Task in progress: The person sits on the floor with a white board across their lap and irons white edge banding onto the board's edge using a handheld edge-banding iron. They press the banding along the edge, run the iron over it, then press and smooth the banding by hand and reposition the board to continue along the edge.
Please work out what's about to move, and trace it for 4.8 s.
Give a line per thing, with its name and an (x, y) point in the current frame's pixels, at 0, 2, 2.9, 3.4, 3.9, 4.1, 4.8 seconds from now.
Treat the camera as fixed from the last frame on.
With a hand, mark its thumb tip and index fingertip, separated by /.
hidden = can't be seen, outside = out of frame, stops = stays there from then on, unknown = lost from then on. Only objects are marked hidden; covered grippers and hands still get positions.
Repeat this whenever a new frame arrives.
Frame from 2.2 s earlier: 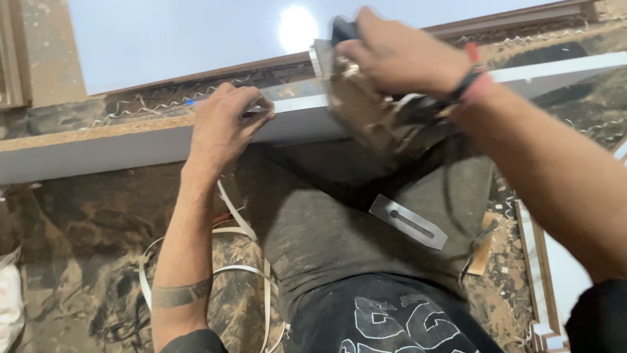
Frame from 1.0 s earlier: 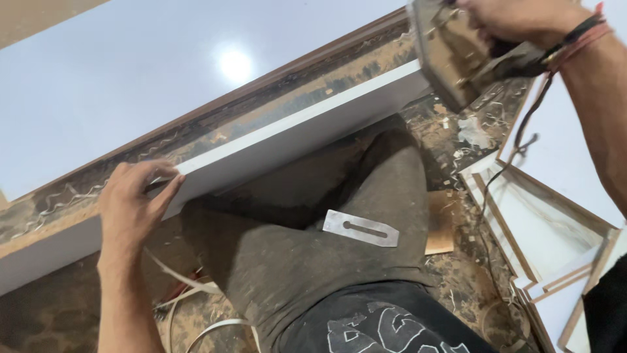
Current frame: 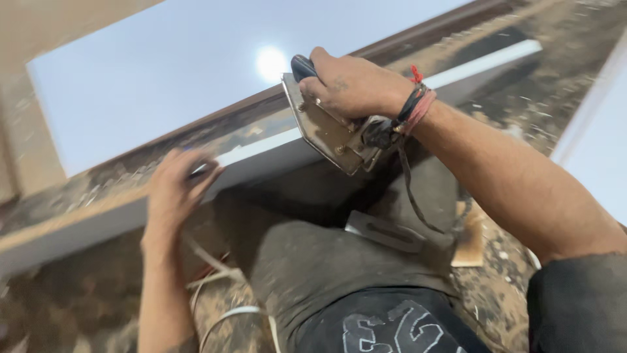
metal iron with black handle: (331, 123) (462, 229) stops
long white laminated board: (245, 169) (241, 175) (212, 187) (227, 189) (216, 190) (260, 174) (245, 180)
white edge banding strip: (230, 157) (203, 173) (200, 179) (209, 180) (210, 176) (185, 188) (239, 168)
left hand: (220, 170)/(210, 163) (191, 182)/(182, 177) (190, 189)/(181, 186) (338, 153)/(316, 96) (300, 163)/(291, 121) (263, 173)/(243, 150) (339, 152)/(340, 93)
right hand: (307, 84)/(324, 70) (473, 28)/(478, 53) (315, 106)/(307, 96) (459, 20)/(442, 35) (441, 52)/(446, 50) (346, 105)/(337, 72) (493, 18)/(463, 21)

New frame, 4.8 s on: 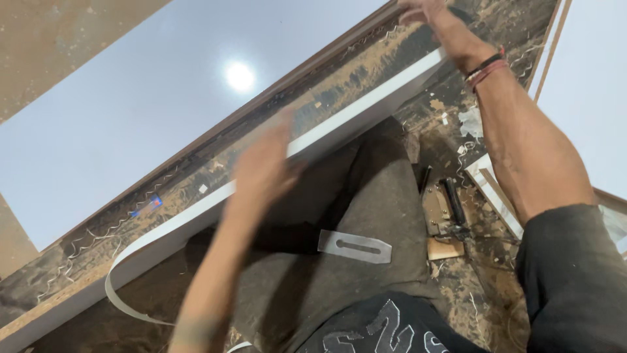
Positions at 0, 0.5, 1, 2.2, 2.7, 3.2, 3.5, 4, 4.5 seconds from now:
long white laminated board: (220, 211) (239, 196) (238, 198) (248, 185) stops
white edge banding strip: (211, 200) (183, 219) (227, 191) (229, 185) (228, 184) (229, 180) stops
left hand: (306, 162)/(292, 107) (270, 183)/(243, 123) (243, 198)/(215, 184) (244, 192)/(218, 178) (244, 189)/(220, 174) (246, 186)/(219, 172) (246, 185)/(218, 172) (243, 185)/(217, 171) (242, 187)/(215, 170)
right hand: (420, 4)/(395, 12) (387, 42)/(386, 31) (270, 127)/(267, 120) (452, 40)/(457, 41) (449, 42)/(460, 46) (452, 27)/(451, 31) (448, 27)/(447, 32) (451, 22)/(447, 26) (445, 21)/(444, 24)

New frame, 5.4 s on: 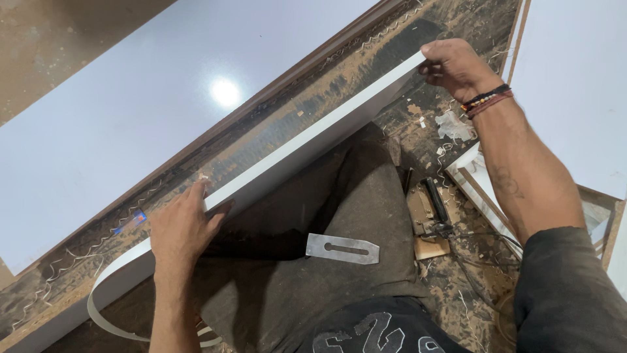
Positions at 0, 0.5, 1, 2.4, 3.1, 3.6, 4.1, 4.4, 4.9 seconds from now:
long white laminated board: (235, 201) (235, 200) (236, 199) (234, 204) (198, 231) (205, 229) (194, 234) (202, 228) (207, 226)
white edge banding strip: (213, 200) (212, 197) (213, 198) (216, 201) (178, 230) stops
slotted steel plane blade: (343, 249) (343, 249) (343, 249) (343, 249) (343, 249) (325, 242) (271, 217) (149, 173) (148, 192)
left hand: (229, 205)/(203, 186) (228, 204)/(204, 189) (229, 204)/(205, 188) (229, 210)/(207, 200) (272, 229)/(266, 213) (320, 236)/(320, 232) (268, 222)/(267, 201) (205, 174)/(232, 163) (223, 182)/(237, 177)
right hand: (422, 49)/(427, 55) (420, 46)/(421, 53) (429, 55)/(425, 55) (349, 77)/(347, 73) (400, 46)/(399, 45) (394, 49)/(392, 68) (392, 48)/(392, 54) (391, 46)/(389, 52) (393, 51)/(392, 63)

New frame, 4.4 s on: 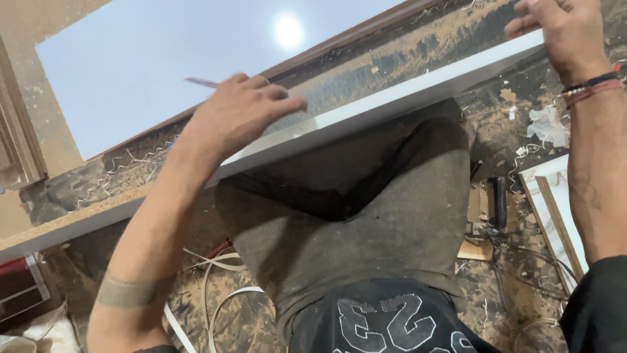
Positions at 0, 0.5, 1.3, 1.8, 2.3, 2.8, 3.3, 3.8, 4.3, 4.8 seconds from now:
long white laminated board: (260, 159) (264, 159) (375, 118) (297, 141) (254, 158) (241, 166) (235, 174) (277, 157) (330, 128) (420, 89)
white edge banding strip: (245, 152) (245, 152) (245, 152) (245, 152) (245, 152) (221, 156) (210, 166) (135, 190) (193, 171) (300, 120)
slotted steel plane blade: (220, 86) (214, 108) (382, 31) (396, 154) (406, 251) (373, 261) stops
left hand: (273, 103)/(303, 98) (288, 117)/(303, 115) (471, 42)/(477, 42) outside (414, 250)/(419, 230) (226, 168)/(211, 146) (196, 182)/(195, 164) (105, 207)/(111, 192) (153, 180)/(147, 162) (388, 84)/(382, 76)
right hand: outside/(524, 1) (532, 0)/(522, 18) outside/(516, 4) outside (434, 84)/(438, 61) (316, 134)/(317, 118) (472, 68)/(476, 49) (470, 78)/(471, 52) (443, 75)/(447, 52) (514, 109)/(543, 91)

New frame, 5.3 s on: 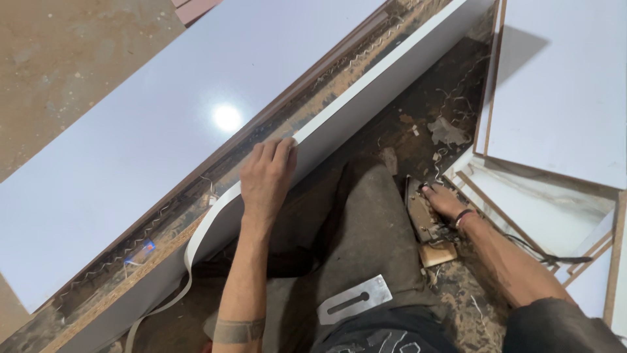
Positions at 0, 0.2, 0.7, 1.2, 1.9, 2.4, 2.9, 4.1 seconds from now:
metal iron with black handle: (427, 214) (440, 187) (422, 48) (332, 112) (233, 190) (354, 85) (356, 89) hidden
long white laminated board: (333, 132) (334, 130) (328, 131) (308, 149) (245, 208) (285, 165) (298, 156) (296, 155)
white edge banding strip: (230, 194) (230, 191) (234, 192) (241, 189) (256, 176) (249, 179) (241, 183) (232, 197)
left hand: (294, 147)/(289, 141) (292, 145)/(287, 141) (296, 145)/(287, 148) (292, 148)/(285, 149) (222, 207)/(210, 203) (217, 205)/(206, 199) (217, 203)/(207, 198) (202, 223)/(192, 214)
right hand: (418, 181)/(422, 195) (437, 150)/(441, 156) outside/(426, 7) (303, 56)/(318, 57) (191, 143)/(215, 133) (344, 35)/(349, 35) (321, 51)/(320, 49) unknown

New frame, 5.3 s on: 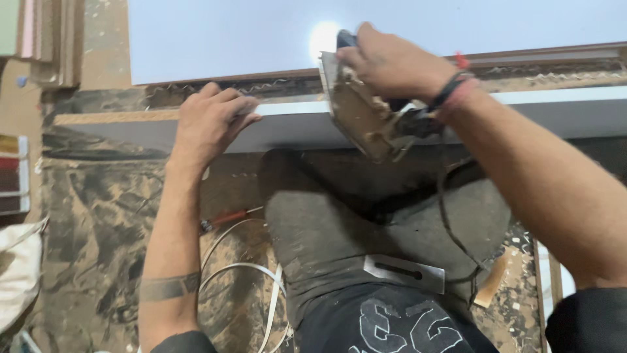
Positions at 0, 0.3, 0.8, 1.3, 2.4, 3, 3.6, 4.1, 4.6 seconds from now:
metal iron with black handle: (361, 113) (545, 85) (555, 89) (319, 116) (353, 112) (581, 88) (592, 295) (499, 257) (511, 248)
long white laminated board: (416, 132) (424, 118) (430, 117) (449, 114) (463, 113) (446, 120) (443, 112) (446, 114) (481, 121)
white edge banding strip: (269, 109) (269, 103) (269, 104) (266, 106) (266, 110) (253, 110) (240, 104) (239, 104) (243, 115)
left hand: (258, 116)/(253, 105) (256, 108)/(252, 98) (256, 110)/(252, 98) (257, 114)/(252, 103) (251, 120)/(249, 104) (239, 116)/(233, 104) (239, 109)/(235, 99) (237, 109)/(230, 101) (229, 120)/(228, 105)
right hand: (346, 53)/(368, 50) (558, 25)/(550, 34) (570, 32)/(561, 35) (280, 60)/(304, 50) (315, 64)/(318, 59) (562, 30)/(556, 36) (572, 247)/(577, 256) (506, 230)/(504, 234) unknown

